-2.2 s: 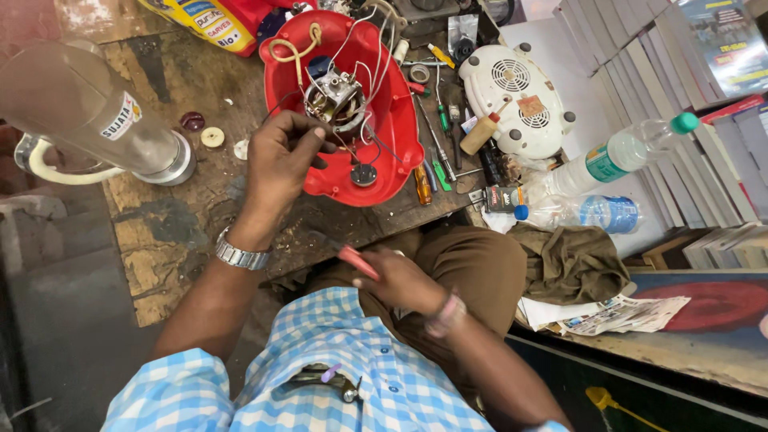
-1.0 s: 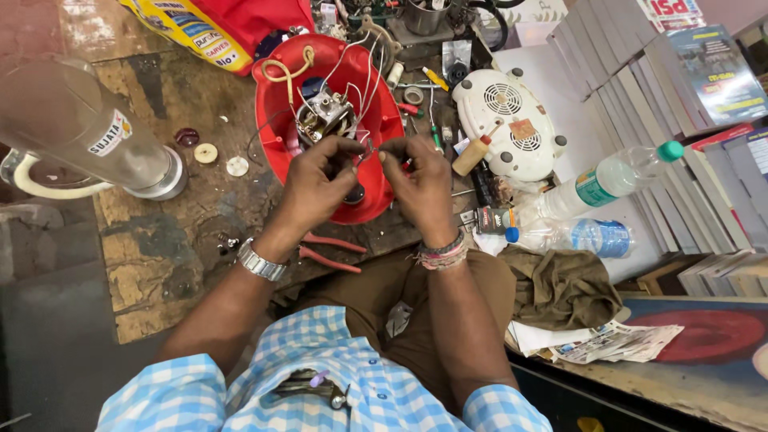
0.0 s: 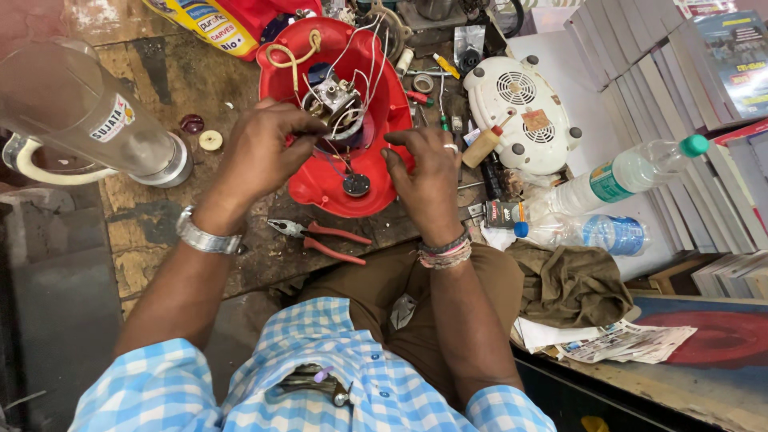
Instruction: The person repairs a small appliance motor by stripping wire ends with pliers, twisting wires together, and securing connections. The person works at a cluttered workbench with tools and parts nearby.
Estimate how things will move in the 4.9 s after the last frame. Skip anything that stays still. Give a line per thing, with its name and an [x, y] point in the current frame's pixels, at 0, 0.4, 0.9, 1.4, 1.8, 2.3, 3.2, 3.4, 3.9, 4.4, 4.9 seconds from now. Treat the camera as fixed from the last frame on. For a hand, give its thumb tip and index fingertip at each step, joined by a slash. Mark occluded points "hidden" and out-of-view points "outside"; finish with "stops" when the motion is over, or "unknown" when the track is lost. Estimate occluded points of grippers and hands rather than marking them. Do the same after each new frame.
red mixer housing with motor: [336, 114] [336, 114] [336, 114] [337, 114] [359, 115] [378, 116] [376, 119] stops
thin wire with black sleeve: [334, 146] [339, 150] [351, 154] [332, 151] [388, 146] stops
left hand: [310, 140]/[321, 124] [325, 151]/[326, 139] [347, 153]/[351, 146] [282, 138]/[266, 112] [324, 147]/[289, 101] [356, 155]/[314, 104] [369, 155]/[319, 115] [374, 161]/[322, 129] [400, 185]/[345, 143] [406, 189]/[350, 147] [407, 193]/[351, 145]
right hand: [385, 155]/[391, 139] [359, 163]/[361, 145] [359, 166]/[361, 145] [357, 164]/[360, 153] [392, 162]/[398, 154] [403, 178]/[412, 173] [409, 175]/[424, 176] [410, 178]/[424, 179] [425, 175]/[436, 174] stops

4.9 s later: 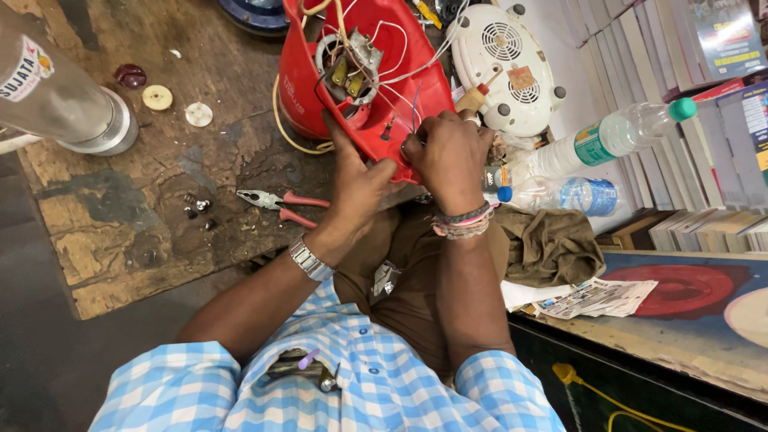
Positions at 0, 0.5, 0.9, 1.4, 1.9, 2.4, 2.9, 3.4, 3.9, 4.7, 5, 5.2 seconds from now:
red mixer housing with motor: [360, 79] [360, 75] [354, 68] [311, 73] stops
thin wire with black sleeve: [396, 113] [396, 113] [396, 113] [396, 113] [396, 113] [334, 128] [332, 128] [334, 137] [330, 127] [337, 127] stops
left hand: [391, 159]/[326, 105] [387, 167]/[330, 112] [360, 152]/[322, 91] [291, 153]/[243, 95] [321, 153]/[333, 127] [315, 167]/[312, 154] [307, 170]/[302, 159] [312, 164]/[312, 154] [302, 133]/[299, 121] [306, 136]/[317, 90] [310, 137]/[309, 104] [305, 146]/[317, 113]
right hand: [411, 140]/[425, 140] [407, 142]/[415, 142] [394, 140]/[414, 126] [394, 125]/[404, 94] [384, 133]/[382, 116] [351, 147]/[350, 138] [336, 127]/[311, 102] [393, 124]/[374, 103] [385, 132]/[368, 116] [368, 135]/[357, 119] [343, 141]/[332, 121] [343, 142]/[332, 127]

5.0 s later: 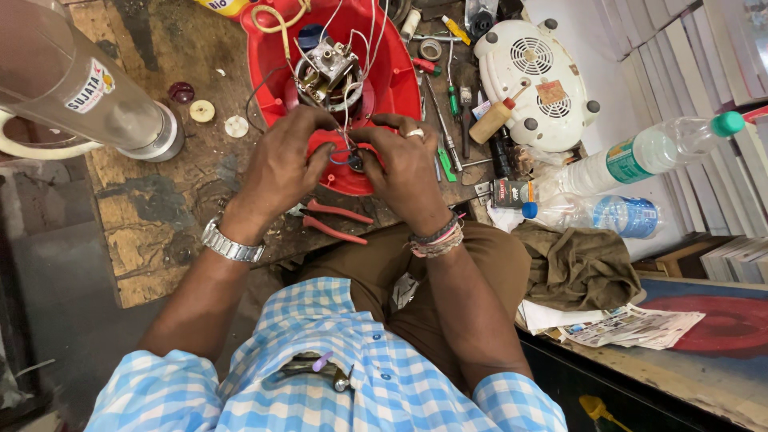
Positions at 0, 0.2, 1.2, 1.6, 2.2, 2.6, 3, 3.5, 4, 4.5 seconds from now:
thin wire with black sleeve: [343, 139] [346, 141] [341, 151] [341, 129] [338, 137] [341, 139] [340, 141] [327, 125] [338, 109] [365, 122]
left hand: [332, 148]/[331, 117] [327, 156]/[339, 125] [326, 160]/[326, 145] [339, 125]/[326, 121] [334, 148]/[334, 135] [335, 149]/[332, 140] [332, 135]/[327, 127] [316, 115]/[313, 114] [346, 119]/[341, 118] [363, 119]/[363, 111]
right hand: [363, 152]/[353, 133] [363, 153]/[353, 139] [365, 153]/[355, 135] [377, 146]/[370, 131] [361, 152]/[355, 116] [354, 152]/[354, 120] [352, 154]/[356, 133] [357, 150]/[353, 132] [372, 132]/[371, 114] [373, 123]/[372, 121]

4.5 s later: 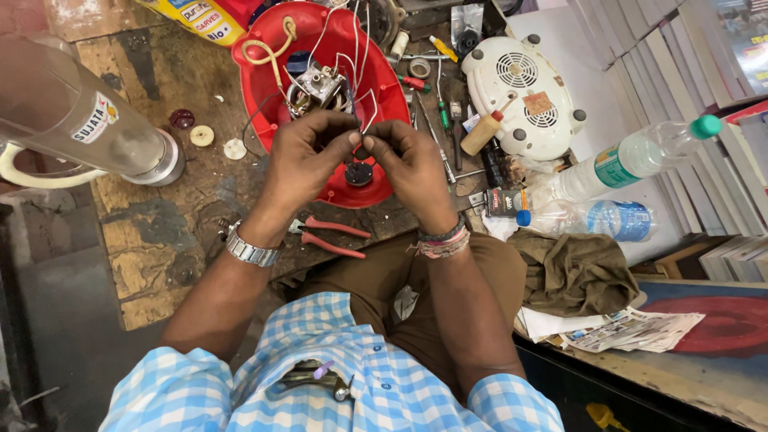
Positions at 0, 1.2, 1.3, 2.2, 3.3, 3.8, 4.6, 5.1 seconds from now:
thin wire with black sleeve: [358, 139] [358, 122] [367, 123] [416, 120] [400, 131] [400, 126] [394, 130] [402, 136]
left hand: [354, 136]/[355, 129] [349, 117]/[346, 116] [360, 126]/[362, 117] [386, 149]/[382, 144] [385, 149]/[385, 145] [387, 144]/[385, 139] [378, 146]/[377, 146] [392, 148]/[388, 147]
right hand: [364, 140]/[364, 138] [369, 135]/[372, 121] [373, 131]/[376, 119] [410, 125]/[410, 124] [421, 104]/[407, 106] [419, 109]/[406, 103] [508, 93]/[487, 79] [424, 109]/[417, 111]

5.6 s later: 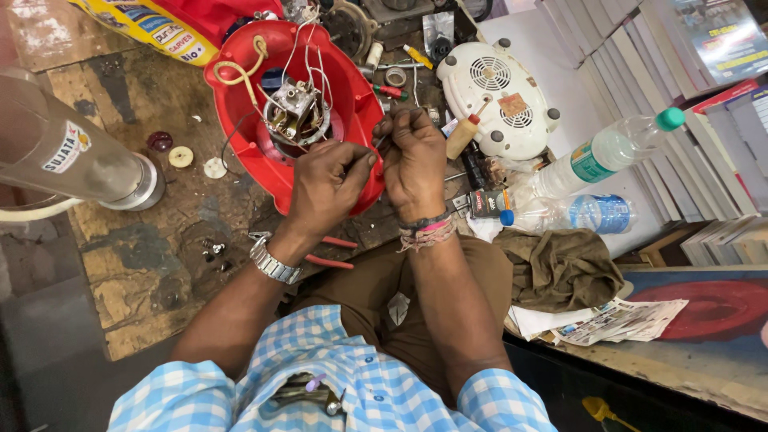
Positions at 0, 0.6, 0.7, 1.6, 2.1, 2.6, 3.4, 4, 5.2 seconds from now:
red-handled pliers: [320, 251] [320, 251] [293, 249] [428, 184] [426, 180] [415, 167] [413, 191] [405, 190] [338, 238]
thin wire with black sleeve: [382, 143] [351, 110] [350, 104] [378, 122] [381, 127] [386, 134] [379, 139] [358, 141] [371, 142]
left hand: [370, 158]/[366, 157] [341, 146]/[346, 138] [341, 146]/[347, 140] [369, 136]/[369, 139] [377, 137]/[378, 130] [382, 141]/[380, 139] [375, 139]/[381, 139] [361, 150]/[360, 134] [364, 150]/[362, 139]
right hand: [399, 109]/[395, 110] [331, 268]/[329, 238] [310, 259]/[310, 236] [435, 223]/[418, 188] [426, 220]/[414, 184] [403, 194]/[409, 180] [421, 197]/[403, 209] [396, 211]/[414, 194] [387, 145]/[390, 135]

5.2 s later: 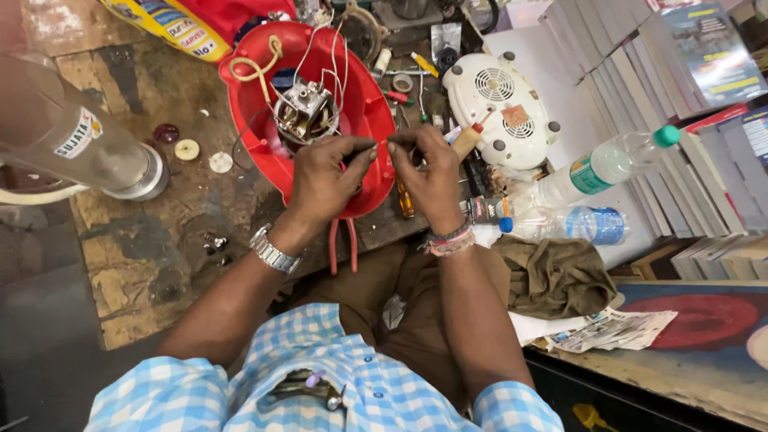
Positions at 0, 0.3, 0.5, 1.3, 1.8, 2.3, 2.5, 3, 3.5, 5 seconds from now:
thin wire with black sleeve: [379, 144] [376, 147] [376, 145] [383, 147] [394, 154] [387, 152] stops
left hand: [373, 151]/[371, 141] [371, 151]/[367, 148] [370, 148]/[366, 145] [372, 151]/[370, 144] [380, 164]/[381, 154] [376, 157]/[377, 149] stops
right hand: [394, 147]/[398, 138] [382, 151]/[387, 145] [389, 163]/[389, 148] [397, 154]/[398, 134] [399, 158]/[403, 148] [397, 152]/[399, 142] [397, 164]/[394, 150] [390, 160]/[395, 150] [406, 149]/[405, 140] [395, 154]/[397, 135]

